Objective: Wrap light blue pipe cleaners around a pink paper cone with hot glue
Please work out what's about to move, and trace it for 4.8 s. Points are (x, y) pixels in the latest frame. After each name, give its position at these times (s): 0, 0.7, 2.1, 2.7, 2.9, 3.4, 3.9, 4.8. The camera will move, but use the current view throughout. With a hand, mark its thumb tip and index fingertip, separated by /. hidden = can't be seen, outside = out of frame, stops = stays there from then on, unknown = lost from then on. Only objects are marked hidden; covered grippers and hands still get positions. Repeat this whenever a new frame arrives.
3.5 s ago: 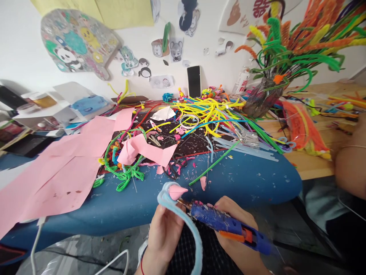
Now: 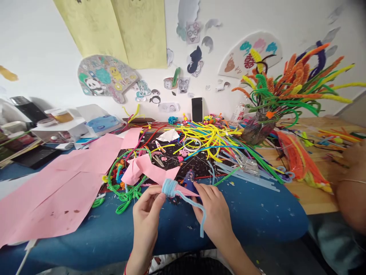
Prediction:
pink paper cone wrapped with light blue pipe cleaner: (175, 189) (194, 198) (201, 222) (204, 232) (204, 232) (204, 235) (205, 223) (206, 223)
left hand: (164, 192)/(165, 195) (185, 196)/(186, 198) (189, 215)/(188, 216) (194, 225)/(189, 221) (194, 223)/(190, 221) (205, 234)/(201, 228) (200, 218)/(200, 222) (204, 225)/(203, 225)
right hand: (196, 194)/(192, 185) (211, 204)/(202, 205) (209, 214)/(211, 220) (210, 223)/(195, 206) (207, 220)/(198, 213) (205, 227)/(206, 224) (210, 216)/(210, 215) (206, 209)/(206, 212)

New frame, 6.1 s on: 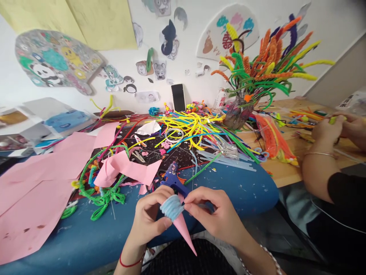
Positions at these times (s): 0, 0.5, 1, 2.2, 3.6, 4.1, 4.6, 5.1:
pink paper cone wrapped with light blue pipe cleaner: (176, 214) (169, 210) (165, 201) (170, 189) (178, 201) (184, 201) stops
left hand: (175, 221)/(173, 215) (162, 215)/(171, 206) (161, 197)/(171, 192) (168, 191)/(166, 190) (178, 199)/(173, 202) (180, 199)/(179, 203) (182, 199)/(183, 198) (181, 200)/(182, 198)
right hand: (185, 205)/(184, 209) (182, 207)/(180, 210) (184, 215)/(174, 215) (185, 214)/(171, 208) (189, 198)/(184, 201) (192, 201)/(190, 203) (192, 204)/(190, 206) (192, 204)/(191, 208)

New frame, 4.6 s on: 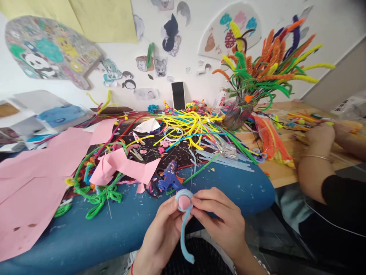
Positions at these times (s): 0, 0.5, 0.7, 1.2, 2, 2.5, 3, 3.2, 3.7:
pink paper cone wrapped with light blue pipe cleaner: (184, 201) (184, 202) (185, 201) (187, 201) (203, 200) (213, 203) (203, 196) (200, 198) (192, 202)
left hand: (182, 199)/(182, 198) (180, 200)/(182, 197) (181, 202)/(182, 200) (185, 202)/(187, 199) (206, 212)/(193, 195) (209, 219)/(203, 216) (196, 212)/(193, 201) (196, 214)/(196, 206) (187, 209)/(189, 196)
right hand: (192, 204)/(190, 207) (192, 204)/(190, 208) (193, 204)/(191, 208) (196, 204)/(192, 207) (200, 215)/(200, 192) (224, 225)/(201, 199) (215, 216)/(200, 196) (208, 220)/(200, 201) (194, 220)/(195, 201)

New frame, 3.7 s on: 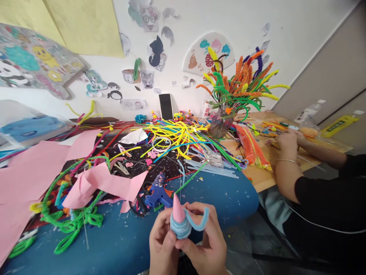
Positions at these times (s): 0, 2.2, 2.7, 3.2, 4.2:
pink paper cone wrapped with light blue pipe cleaner: (180, 219) (139, 231) (133, 239) (143, 225) (147, 227)
left hand: (174, 228)/(177, 211) (136, 252)/(147, 226) (125, 256)/(141, 238) (133, 236)/(138, 219) (157, 234)/(146, 215)

